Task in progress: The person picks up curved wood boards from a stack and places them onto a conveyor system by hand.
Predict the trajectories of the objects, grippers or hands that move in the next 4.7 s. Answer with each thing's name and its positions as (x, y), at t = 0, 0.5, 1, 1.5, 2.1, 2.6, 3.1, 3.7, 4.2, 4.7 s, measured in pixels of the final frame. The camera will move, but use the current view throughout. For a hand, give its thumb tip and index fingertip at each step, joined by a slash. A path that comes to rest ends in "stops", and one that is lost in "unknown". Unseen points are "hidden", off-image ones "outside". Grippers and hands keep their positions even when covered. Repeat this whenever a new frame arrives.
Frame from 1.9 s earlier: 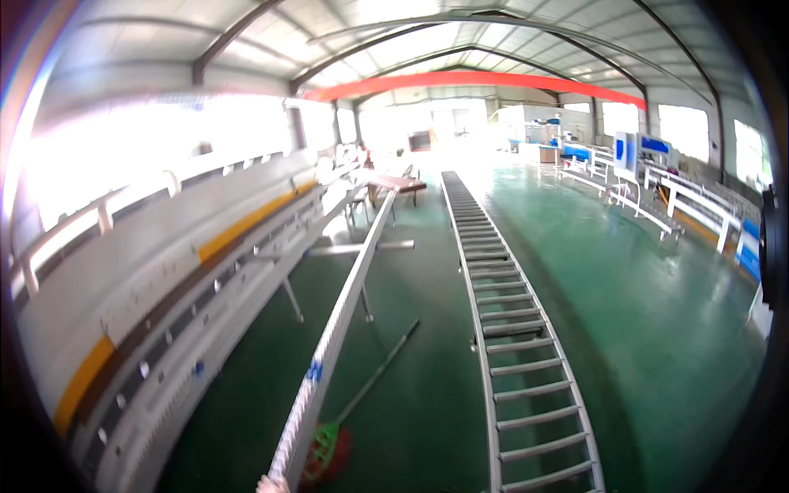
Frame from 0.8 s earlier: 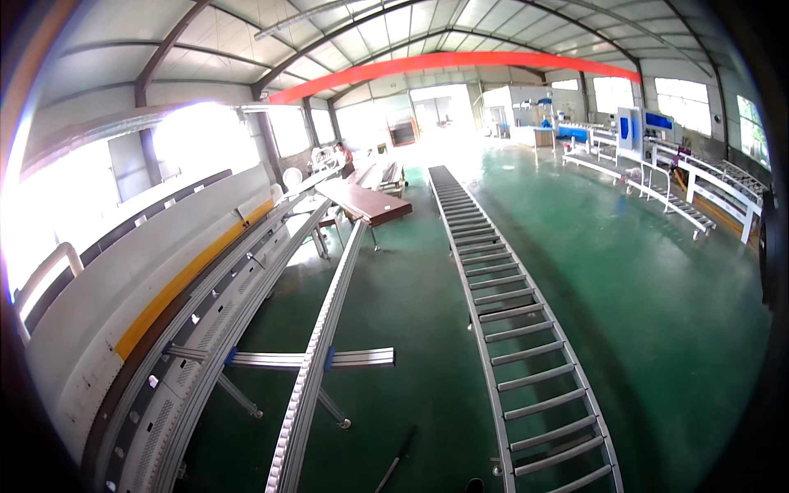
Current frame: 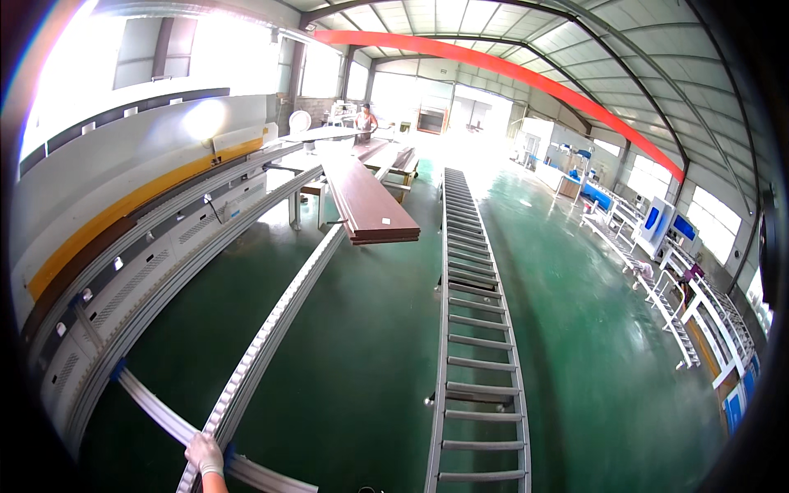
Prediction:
stack of long brown wood boards: (366, 197) (366, 197) (366, 197) (366, 197) (366, 197) (366, 197) (366, 197) (366, 197) (347, 199) (344, 196)
thin brown edge banding strip: hidden hidden (339, 220) (339, 220) (339, 220) (339, 220) (339, 224) (343, 245) (349, 251) (341, 243)
left hand: (207, 435)/(201, 441) (262, 366)/(246, 368) (289, 335)/(275, 330) (331, 269)/(320, 267) (335, 261)/(325, 259) (343, 255)/(340, 245) (338, 246)/(340, 252) (366, 266)/(366, 275) (367, 268)/(375, 269) (360, 260)/(362, 269)
right hand: outside (457, 446)/(462, 451) (385, 272)/(385, 260) (361, 253)/(360, 239) (359, 251)/(359, 241) (364, 251)/(360, 241) (368, 242)/(367, 233) (368, 243)/(368, 235) (377, 239)/(376, 232) (378, 241)/(376, 234)

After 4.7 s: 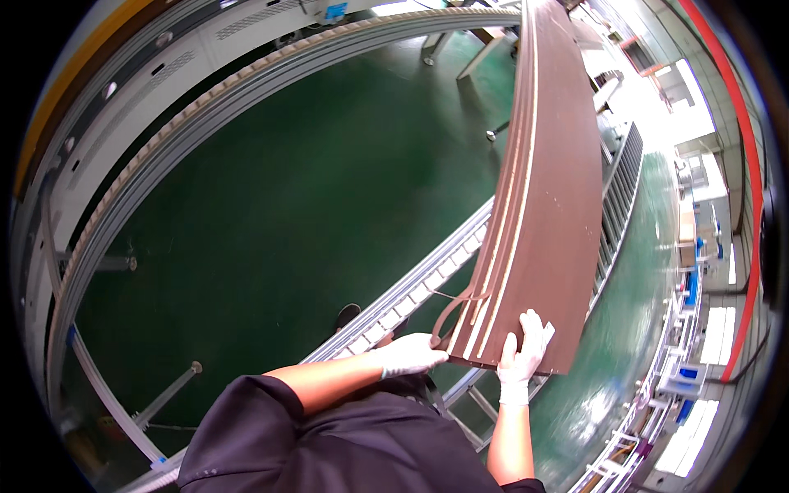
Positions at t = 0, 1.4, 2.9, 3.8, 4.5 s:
stack of long brown wood boards: (550, 191) (654, 190) (709, 263) hidden hidden
left hand: (450, 354)/(440, 362) (459, 288)/(452, 280) (444, 301)/(448, 260) (448, 314)/(455, 269) (427, 299)/(441, 277)
right hand: (511, 336)/(524, 316) (458, 327)/(489, 303) (534, 317)/(550, 318) (539, 325)/(553, 323) (542, 326)/(555, 325)

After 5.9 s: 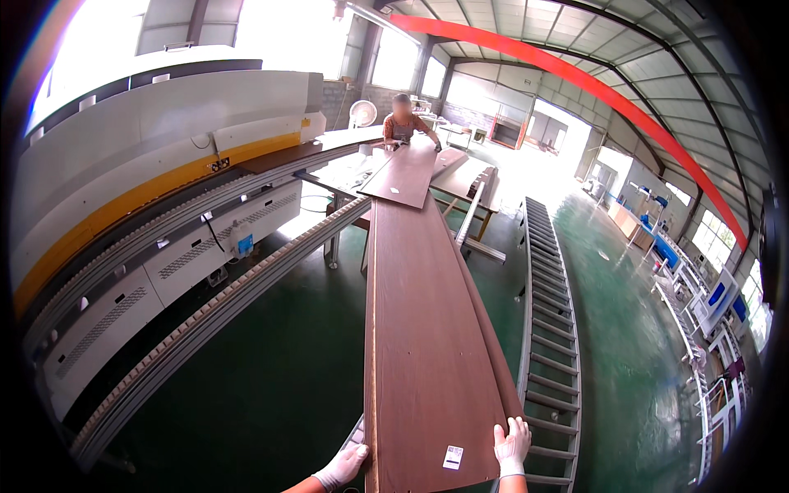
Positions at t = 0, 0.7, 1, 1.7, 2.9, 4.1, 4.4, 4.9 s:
stack of long brown wood boards: (425, 302) (425, 302) (425, 302) (425, 302) (383, 364) (421, 304) (421, 293) (418, 285)
thin brown edge banding strip: hidden hidden hidden (326, 364) (330, 452) hidden hidden hidden
left hand: (365, 448)/(372, 453) (361, 445)/(375, 443) (350, 438)/(369, 436) (324, 375)/(309, 367) (317, 470)/(333, 482) (348, 420)/(344, 427) (365, 444)/(360, 446) (361, 441)/(362, 443)
right hand: (496, 429)/(511, 420) (496, 429)/(510, 419) (496, 429)/(510, 421) (511, 423)/(519, 417) (475, 425)/(492, 402) (466, 420)/(485, 401) (481, 433)/(499, 413) (484, 429)/(501, 411)

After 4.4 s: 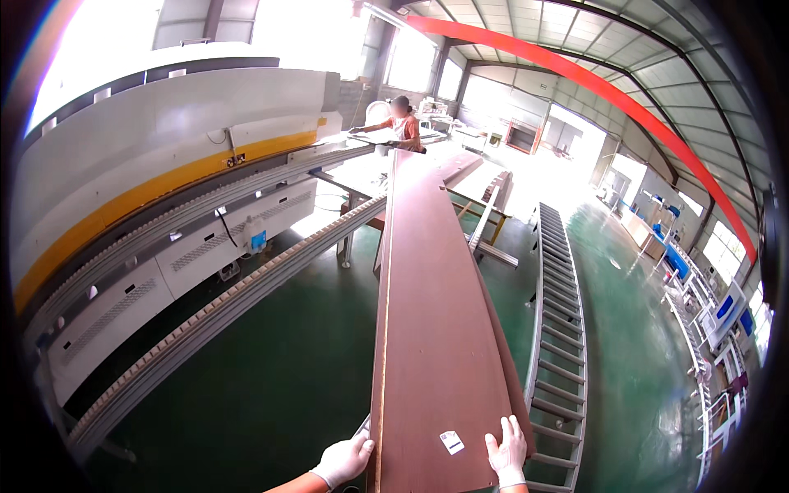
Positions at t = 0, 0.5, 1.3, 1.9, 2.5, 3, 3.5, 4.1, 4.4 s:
left hand: (371, 444)/(365, 446) (367, 441)/(367, 443) (368, 439)/(368, 441) (368, 440)/(368, 441) (369, 438)/(367, 441) (369, 438)/(366, 441) (358, 437)/(360, 430) (347, 454)/(357, 426) (355, 437)/(348, 438)
right hand: (487, 438)/(506, 419) (490, 434)/(508, 416) (491, 433)/(510, 415) (491, 432)/(510, 415) (492, 431)/(509, 414) (489, 431)/(508, 414) (486, 429)/(504, 415) (398, 450)/(409, 425) (348, 485)/(348, 462)

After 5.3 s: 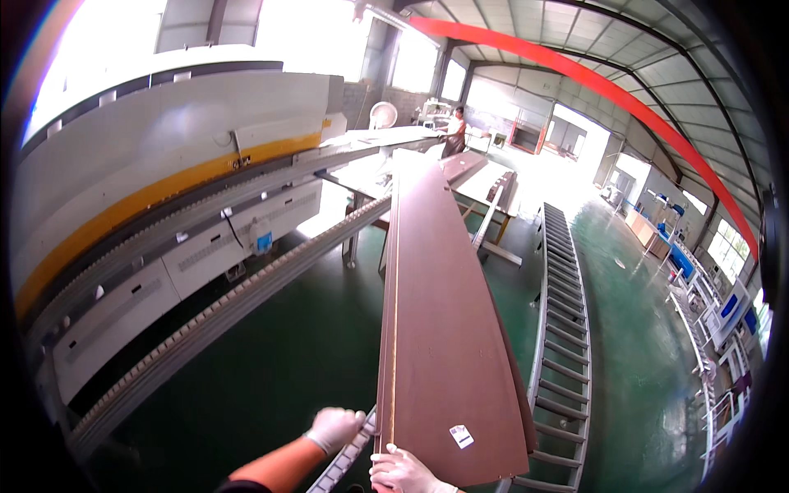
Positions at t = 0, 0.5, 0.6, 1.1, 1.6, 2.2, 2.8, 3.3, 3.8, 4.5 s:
stack of long brown wood boards: (444, 296) (436, 315) (442, 314) (441, 302) (445, 298) (431, 314) (423, 348) (369, 420) (318, 491) outside
thin brown edge banding strip: hidden (347, 363) (347, 390) (389, 400) (378, 398) (350, 419) (312, 436) (296, 477) outside hidden
left hand: (359, 426)/(352, 425) (316, 344)/(313, 345) (311, 380)/(308, 377) (380, 435)/(373, 423) (385, 427)/(384, 417) (354, 448)/(351, 430) (312, 463)/(307, 465) outside/(289, 488) outside unknown
right hand: (381, 492)/(380, 485) (393, 491)/(392, 484) (395, 482)/(394, 469) (442, 443)/(454, 424) (514, 424)/(524, 429) (497, 444)/(504, 444) (483, 480)/(477, 472) outside outside unknown

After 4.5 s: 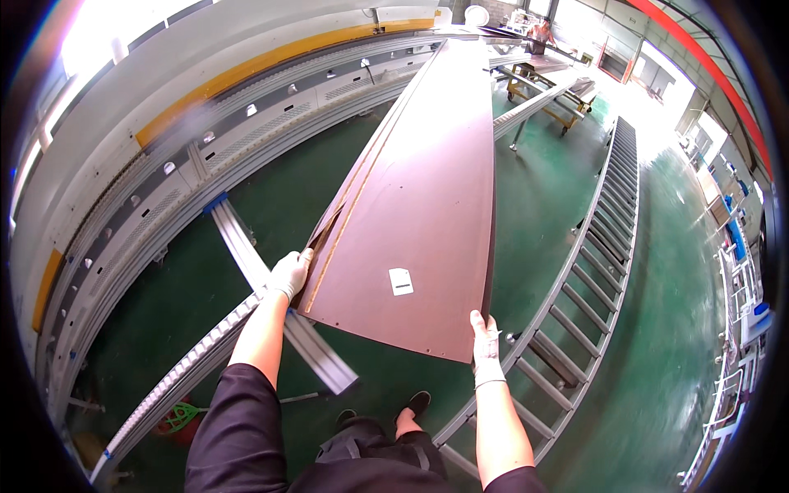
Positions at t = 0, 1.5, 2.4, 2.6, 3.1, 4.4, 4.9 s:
stack of long brown wood boards: (425, 179) (208, 342) (117, 417) (111, 434) (97, 450) hidden hidden
thin brown edge banding strip: (323, 232) (167, 375) (117, 423) (112, 435) (102, 456) hidden hidden
left hand: (310, 250)/(302, 264) (158, 398)/(163, 380) (115, 439)/(117, 427) (109, 447)/(111, 435) (102, 467)/(105, 460) unknown
right hand: (475, 310)/(475, 310) (319, 484)/(320, 461) unknown

